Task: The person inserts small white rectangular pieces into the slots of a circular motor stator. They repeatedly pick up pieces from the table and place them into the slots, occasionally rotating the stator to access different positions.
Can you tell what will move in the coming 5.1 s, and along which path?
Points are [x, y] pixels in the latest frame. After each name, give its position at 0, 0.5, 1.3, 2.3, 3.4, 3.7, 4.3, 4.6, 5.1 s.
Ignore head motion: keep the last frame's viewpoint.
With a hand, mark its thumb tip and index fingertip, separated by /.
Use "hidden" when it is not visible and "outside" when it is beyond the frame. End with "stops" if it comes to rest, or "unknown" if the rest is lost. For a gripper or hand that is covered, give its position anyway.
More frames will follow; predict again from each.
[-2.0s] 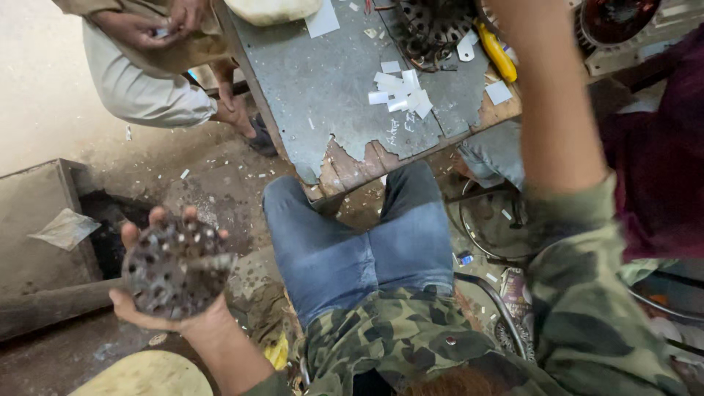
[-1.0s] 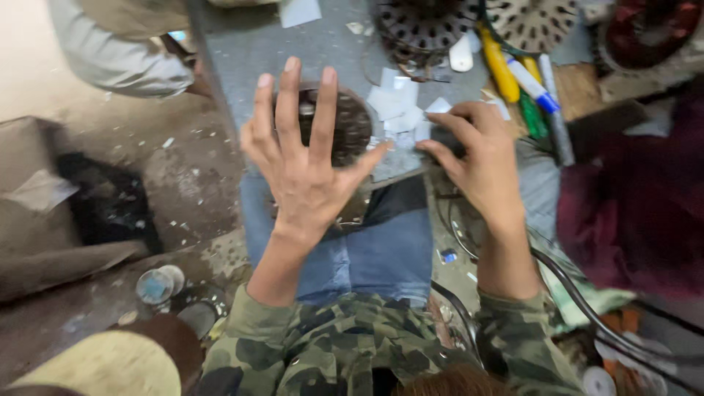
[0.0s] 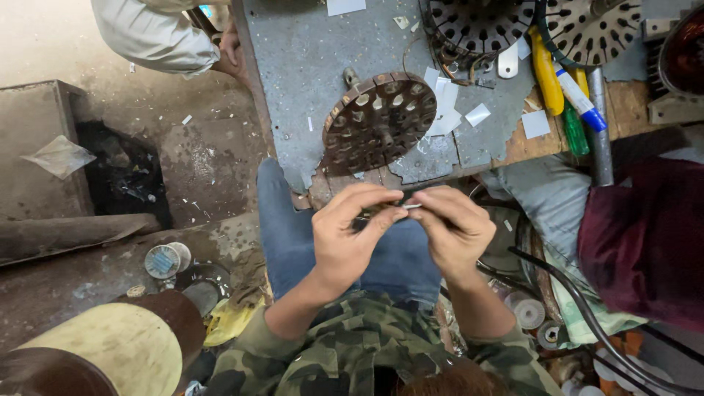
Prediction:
round slotted motor stator with shaft: [380, 121] [380, 121] [380, 121] [397, 144] [374, 136] [365, 139] [375, 128] [371, 124] [366, 131]
small white insulation piece: [411, 206] [382, 214] [417, 170] hidden [386, 127] [373, 118] hidden hidden hidden
left hand: [396, 210]/[392, 196] [377, 214]/[374, 204] [348, 141]/[300, 107] [393, 171]/[381, 140] [355, 129]/[357, 108] [346, 119]/[349, 104] [382, 108]/[370, 76] [371, 109]/[365, 80] [368, 117]/[356, 85]
right hand: [417, 206]/[424, 193] [395, 211]/[393, 202] [412, 177]/[426, 166] [408, 149]/[420, 145] [373, 140]/[416, 75] [364, 126]/[415, 81] [467, 110]/[487, 84] [536, 113]/[539, 101] [488, 121]/[483, 108]

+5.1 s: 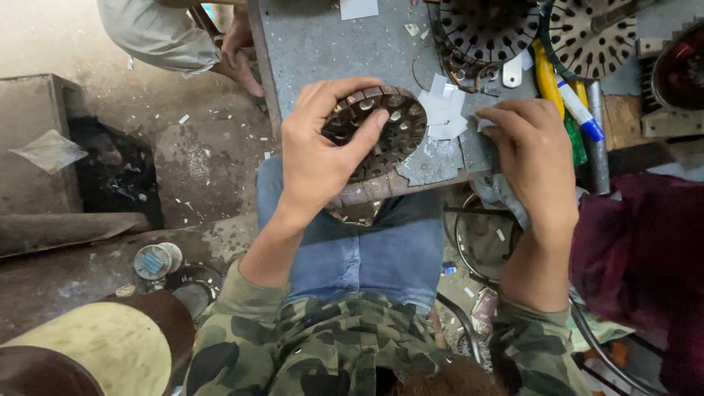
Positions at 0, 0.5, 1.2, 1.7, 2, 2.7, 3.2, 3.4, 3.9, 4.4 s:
round slotted motor stator with shaft: [374, 132] [371, 132] [383, 122] [383, 122] [383, 122] [394, 120] [414, 138] [418, 137] [418, 163] [423, 170]
small white insulation piece: hidden [378, 116] [407, 101] [407, 101] [407, 101] [417, 95] hidden hidden hidden hidden
small white insulation piece: [485, 123] [494, 152] [434, 170] [428, 187] [424, 197] hidden hidden hidden [436, 144] [427, 130]
left hand: [380, 117]/[371, 86] [379, 130]/[354, 91] [413, 183]/[414, 165] [407, 192]/[404, 185] [410, 199]/[411, 194] [369, 121]/[377, 93] [404, 165]/[400, 130] [411, 173]/[405, 137] [396, 176]/[405, 152] [403, 188]/[411, 161]
right hand: [491, 130]/[487, 117] [496, 153]/[506, 141] [443, 174]/[452, 163] [431, 181]/[437, 171] [430, 193]/[439, 183] [437, 151]/[449, 137] [432, 139]/[442, 131] [437, 142]/[446, 140] [419, 177]/[474, 100] [433, 169]/[482, 130]

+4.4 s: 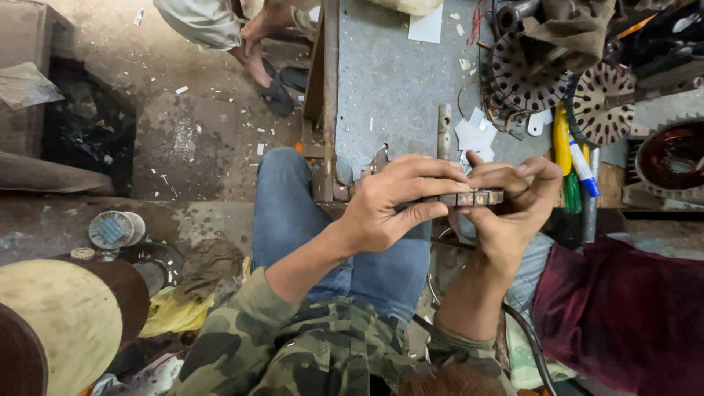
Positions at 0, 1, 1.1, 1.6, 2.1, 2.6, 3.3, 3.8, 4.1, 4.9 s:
round slotted motor stator with shaft: [456, 199] [442, 150] [441, 148] [435, 149] [437, 150] [435, 150] [468, 157] stops
small white insulation piece: hidden [469, 136] [470, 136] [458, 138] [459, 139] [459, 140] [492, 145] stops
small white insulation piece: [464, 162] [449, 131] [450, 130] hidden hidden hidden [475, 138] stops
small white insulation piece: hidden hidden hidden hidden hidden hidden [515, 173] [474, 214] [450, 224] [481, 218]
left hand: [445, 213]/[460, 189] [425, 130]/[440, 112] [428, 129]/[439, 111] [455, 136]/[443, 94] [457, 137]/[453, 107] [458, 140]/[452, 106] [481, 163]/[492, 128] [462, 218]/[467, 203] [441, 223]/[446, 211] [454, 196]/[451, 175]
right hand: [464, 200]/[518, 175] [487, 149]/[517, 112] [511, 145]/[526, 122] [503, 155]/[514, 143] [484, 170]/[493, 161] [479, 170]/[486, 157] [512, 183]/[522, 171] [475, 221]/[485, 210] [461, 228]/[467, 219] [475, 226]/[500, 216]

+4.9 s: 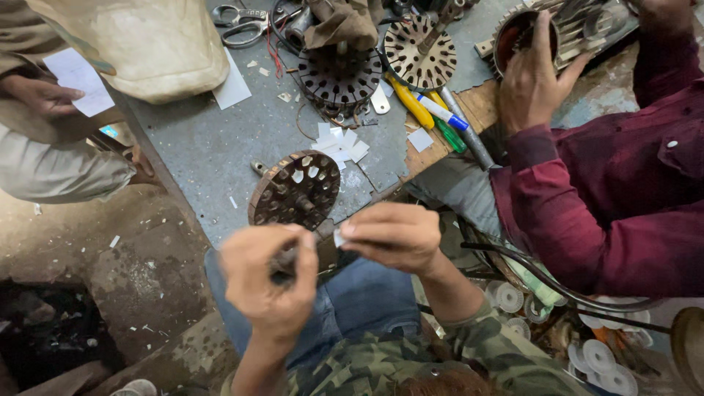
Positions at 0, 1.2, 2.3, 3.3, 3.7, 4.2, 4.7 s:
round slotted motor stator with shaft: [295, 195] [289, 218] [306, 222] [328, 227] [327, 223] [317, 209] [301, 192]
small white insulation piece: [297, 176] hidden hidden hidden hidden hidden [312, 169]
small white insulation piece: [340, 236] [301, 221] [324, 220] hidden hidden hidden [295, 174]
left hand: [305, 236]/[285, 224] [290, 231]/[271, 214] [316, 235]/[295, 218] [332, 245]/[320, 217] [328, 240]/[316, 213] [310, 219]/[301, 197] [284, 179]/[282, 161]
right hand: [344, 243]/[349, 227] [307, 228]/[310, 214] [317, 228]/[333, 213] [333, 227]/[361, 184] [339, 227]/[356, 187] [323, 209]/[345, 169] [365, 159]/[367, 136]

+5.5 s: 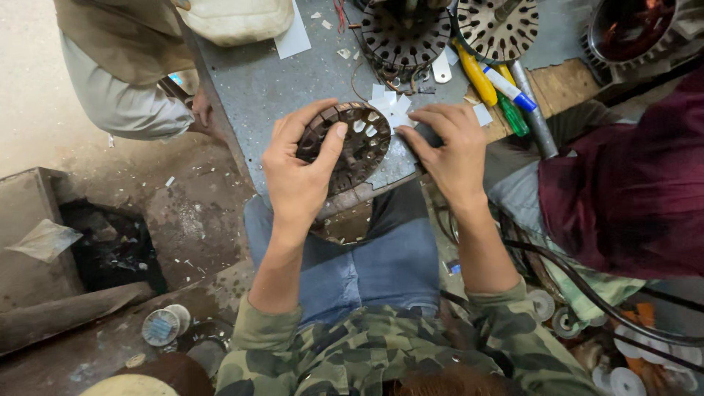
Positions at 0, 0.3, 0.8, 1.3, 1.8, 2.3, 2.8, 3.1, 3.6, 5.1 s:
round slotted motor stator with shaft: [343, 146] [345, 147] [347, 148] [347, 143] [350, 145] [345, 145] [345, 145] [345, 145] [345, 145] [350, 160]
small white insulation piece: [405, 119] [427, 118] [433, 137] [429, 152] [422, 156] [387, 196] [369, 211] [368, 214] [366, 220] hidden
left hand: [341, 128]/[329, 104] [345, 132]/[332, 106] [347, 137]/[329, 107] [348, 135]/[328, 104] [349, 130]/[330, 104] [376, 204]/[368, 191] [364, 221]/[361, 214] [361, 223]/[359, 220] [361, 219]/[361, 210] [344, 180]/[332, 153]
right hand: [405, 129]/[417, 115] [420, 129]/[434, 117] [431, 141]/[449, 128] [433, 154]/[442, 142] [427, 157]/[434, 145] [395, 199]/[397, 185] [381, 218]/[378, 206] [373, 224]/[369, 215] [372, 217]/[368, 211] [367, 164]/[374, 156]

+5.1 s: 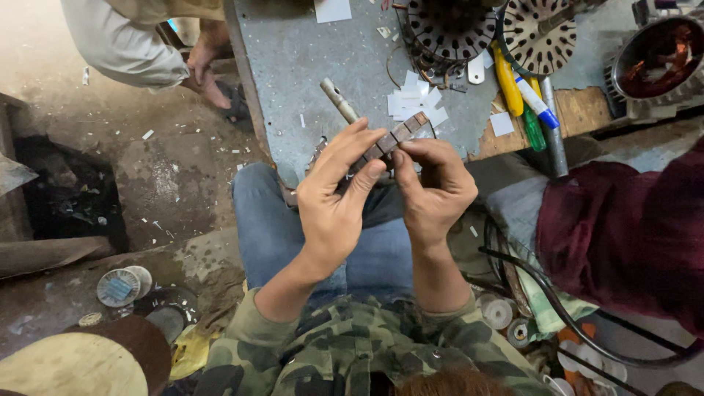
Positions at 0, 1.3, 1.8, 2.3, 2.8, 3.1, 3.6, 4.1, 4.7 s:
round slotted motor stator with shaft: [385, 145] [390, 157] [392, 151] [381, 139] [380, 137] [373, 137] [370, 127] stops
small white insulation piece: hidden hidden hidden [387, 136] [386, 125] [386, 118] [385, 105] hidden hidden
left hand: [382, 164]/[374, 135] [391, 167]/[392, 138] [389, 166]/[389, 136] [375, 135]/[376, 110] [379, 131]/[376, 106] [367, 111]/[366, 91] [375, 105]/[369, 80] [382, 113]/[373, 91] [380, 114]/[370, 82]
right hand: [400, 153]/[409, 145] [397, 165]/[434, 112] [400, 158]/[441, 120] [393, 138]/[413, 94] [388, 132]/[424, 99] [376, 119]/[417, 92] [470, 92]/[478, 77] [445, 127]/[440, 113] [446, 126]/[443, 113]

